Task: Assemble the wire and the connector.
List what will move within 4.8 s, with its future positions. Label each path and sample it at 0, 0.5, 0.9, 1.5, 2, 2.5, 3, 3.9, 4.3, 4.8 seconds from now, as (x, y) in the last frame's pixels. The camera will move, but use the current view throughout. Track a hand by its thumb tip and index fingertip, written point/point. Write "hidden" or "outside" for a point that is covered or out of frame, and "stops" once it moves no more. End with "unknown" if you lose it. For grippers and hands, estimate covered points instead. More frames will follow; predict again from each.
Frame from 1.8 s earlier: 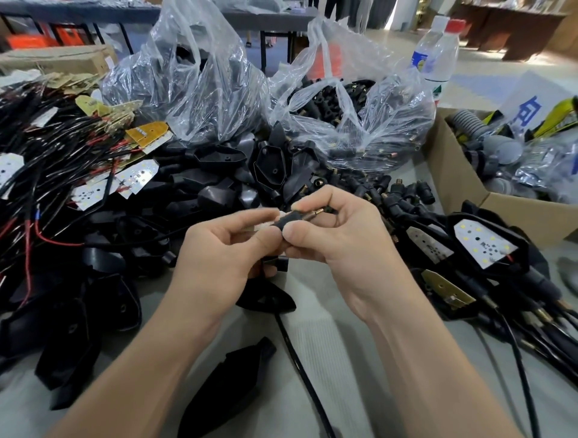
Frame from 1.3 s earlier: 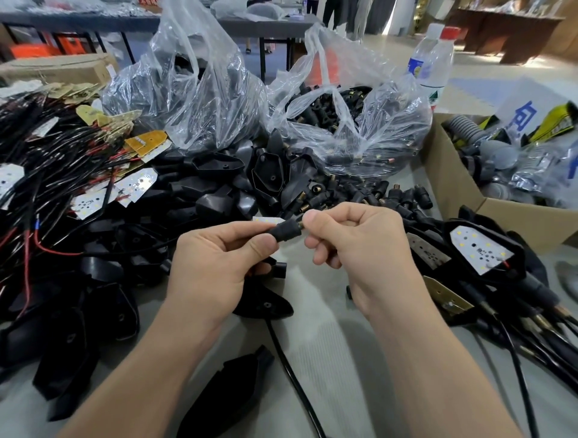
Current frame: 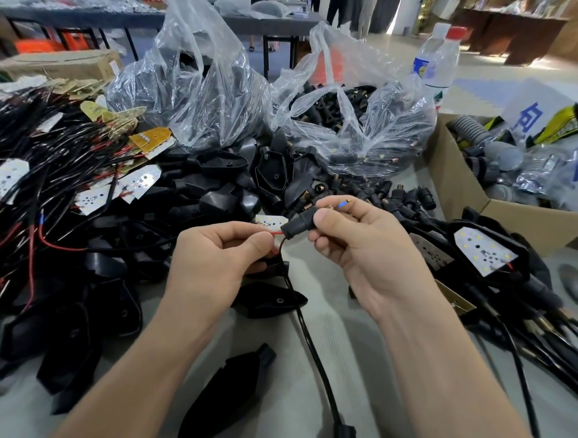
black rubber connector with brass thread: (300, 222) (293, 222) (295, 224) (323, 249) (308, 266) (307, 266) (300, 259) (290, 248) (282, 242) (279, 242)
black lamp housing with LED board and cable: (314, 354) (309, 357) (305, 359) (313, 379) outside (269, 343) (221, 330) (231, 246) (224, 241) (222, 230)
left hand: (268, 236)/(277, 234) (274, 236)/(274, 228) (278, 240)/(282, 233) (324, 267)/(323, 285) (304, 239)/(327, 258) (304, 264)/(306, 281) (272, 252)/(282, 266) (229, 218)/(228, 236) (222, 217)/(209, 222) (218, 205)/(216, 192)
right hand: (311, 219)/(317, 208) (298, 226)/(302, 210) (300, 228)/(302, 213) (339, 184)/(335, 192) (307, 174)/(298, 185) (398, 134)/(393, 129) (285, 237)/(259, 249) (305, 217)/(329, 261) (296, 224)/(315, 257) (295, 233)/(301, 257)

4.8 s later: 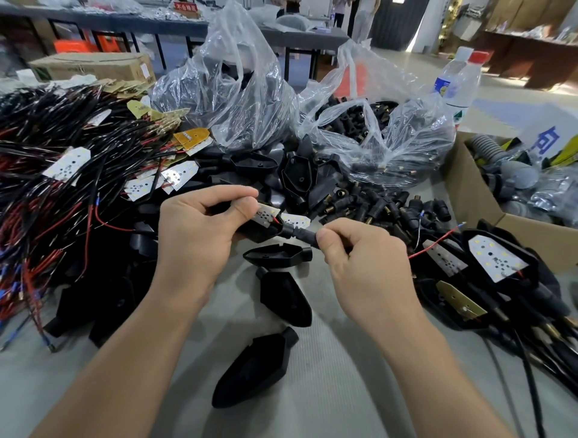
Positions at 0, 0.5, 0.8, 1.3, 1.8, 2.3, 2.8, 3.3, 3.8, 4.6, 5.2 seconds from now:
black rubber connector with brass thread: (307, 237) (312, 249) (312, 255) (312, 255) (318, 244) (316, 250) (312, 242) (312, 243) (315, 250) (318, 236) (322, 239)
black lamp housing with LED board and cable: (257, 222) (260, 239) (262, 248) (266, 251) (260, 234) (257, 239) (254, 235) (259, 235) (256, 239) (257, 228) (259, 234)
left hand: (256, 200)/(255, 188) (258, 211)/(265, 213) (258, 221)/(254, 234) (265, 225)/(283, 224) (258, 217)/(272, 205) (264, 231)/(274, 219) (256, 220)/(270, 215) (265, 228)/(278, 217) (261, 232)/(273, 220) (266, 237)/(280, 210) (256, 216)/(279, 214)
right hand: (322, 229)/(326, 252) (301, 244)/(311, 254) (302, 251)/(311, 260) (307, 260)/(310, 257) (310, 250)/(306, 243) (309, 255)/(307, 246) (307, 243)/(309, 245) (314, 239)/(327, 263) (318, 263)/(324, 248) (327, 232)/(324, 238) (332, 250)/(330, 231)

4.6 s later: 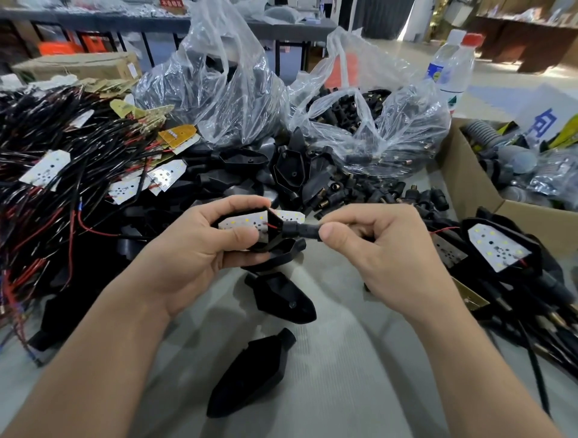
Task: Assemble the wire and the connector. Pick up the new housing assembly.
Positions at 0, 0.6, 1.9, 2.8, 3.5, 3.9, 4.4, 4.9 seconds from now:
black rubber connector with brass thread: (311, 232) (316, 235) (276, 241) (488, 292) (462, 325) (449, 340) stops
black lamp housing with LED board and cable: (247, 227) (251, 232) (226, 233) (418, 255) (440, 300) (426, 291) stops
black plastic lamp housing shell: (277, 256) (277, 256) (277, 256) (277, 256) (277, 256) (277, 256) (287, 224) (242, 244)
white and yellow LED board with black cable: (291, 217) (291, 217) (291, 217) (291, 217) (291, 217) (291, 217) (291, 217) (284, 228)
left hand: (257, 235)/(270, 206) (245, 214)/(270, 210) (235, 230)/(246, 209) (408, 256)/(413, 224) (410, 322)/(443, 273) (264, 256)/(277, 224) (257, 237)/(250, 199) (240, 256)/(258, 224)
right hand: (320, 227)/(317, 234) (326, 246)/(323, 226) (289, 244)/(306, 263) (546, 338)/(555, 364) (460, 350)/(456, 313) (303, 288)/(291, 268) (281, 237)/(278, 229) (285, 258)/(258, 222)

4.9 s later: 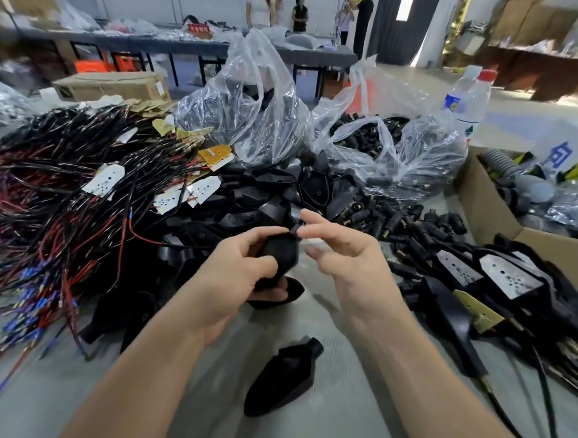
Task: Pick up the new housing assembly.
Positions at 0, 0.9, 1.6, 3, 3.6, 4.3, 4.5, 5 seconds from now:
black plastic lamp housing shell: (278, 256) (263, 230) (292, 251) (319, 276) (294, 265) (302, 247) (312, 266) (316, 271)
white and yellow LED board with black cable: (314, 243) (334, 208) (432, 185) (431, 110) (362, 57) (221, 145) (237, 107) (441, 88)
left hand: (273, 267)/(292, 238) (242, 244)/(260, 213) (291, 258)/(303, 240) (319, 285)/(338, 276) (293, 259)/(303, 241) (307, 254)/(307, 225) (311, 246)/(324, 238) (329, 263)/(336, 245)
right hand: (316, 271)/(294, 237) (358, 214)/(352, 206) (346, 215)/(376, 158) (355, 223)/(351, 215) (348, 235)/(337, 228) (322, 229)/(331, 235) (344, 228)/(347, 209) (328, 224)/(341, 201)

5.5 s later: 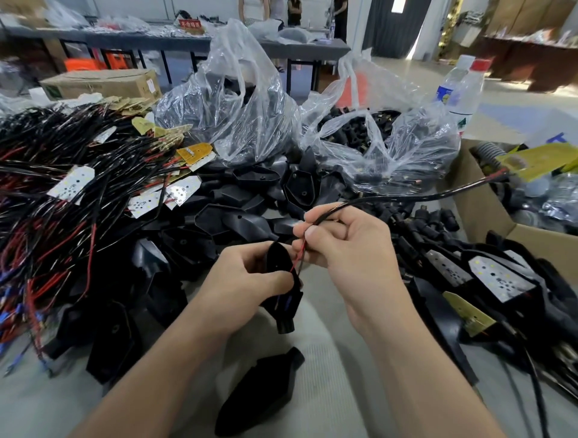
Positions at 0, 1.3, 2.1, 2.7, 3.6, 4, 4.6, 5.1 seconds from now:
black plastic lamp housing shell: (282, 287) (280, 282) (284, 286) (280, 282) (270, 271) (262, 267) (269, 281) (273, 291)
white and yellow LED board with black cable: (537, 161) (314, 154) (434, 193) (434, 227) (548, 302) outside (540, 323) (477, 253)
left hand: (289, 282)/(300, 264) (276, 230)/(299, 246) (280, 234)/(288, 270) (276, 229)/(292, 256) (265, 222)/(279, 229) (254, 219)/(264, 230) (267, 226)/(276, 255) (273, 232)/(289, 248)
right hand: (310, 234)/(305, 223) (296, 238)/(303, 237) (303, 221)/(308, 229) (298, 238)/(298, 229) (285, 232)/(291, 240) (283, 251)/(281, 252) (264, 289)/(260, 288) (281, 261)/(294, 272)

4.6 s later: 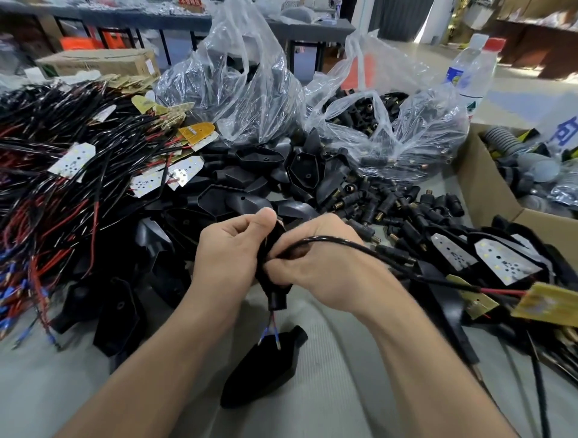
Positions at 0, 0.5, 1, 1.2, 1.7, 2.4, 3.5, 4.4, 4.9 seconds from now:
black plastic lamp housing shell: (273, 262) (277, 272) (252, 220) (240, 221) (252, 206) (255, 230) (247, 201) (232, 195) (236, 205)
white and yellow LED board with black cable: (548, 303) (486, 235) (410, 206) (385, 202) (389, 205) (373, 223) (228, 185) (229, 191) (234, 202)
left hand: (272, 207)/(280, 237) (277, 213)/(294, 229) (218, 189)/(240, 197) (202, 187)/(224, 191) (214, 185)/(276, 207) (245, 201)/(287, 235) (218, 179)/(263, 189) (205, 179)/(261, 186) (218, 186)/(257, 190)
right hand: (268, 269)/(265, 268) (285, 243)/(298, 253) (268, 248)/(257, 236) (275, 265)/(258, 241) (286, 254)/(299, 279) (243, 327)/(248, 338) (278, 252)/(275, 224) (275, 263)/(277, 270) (283, 265)/(291, 275)

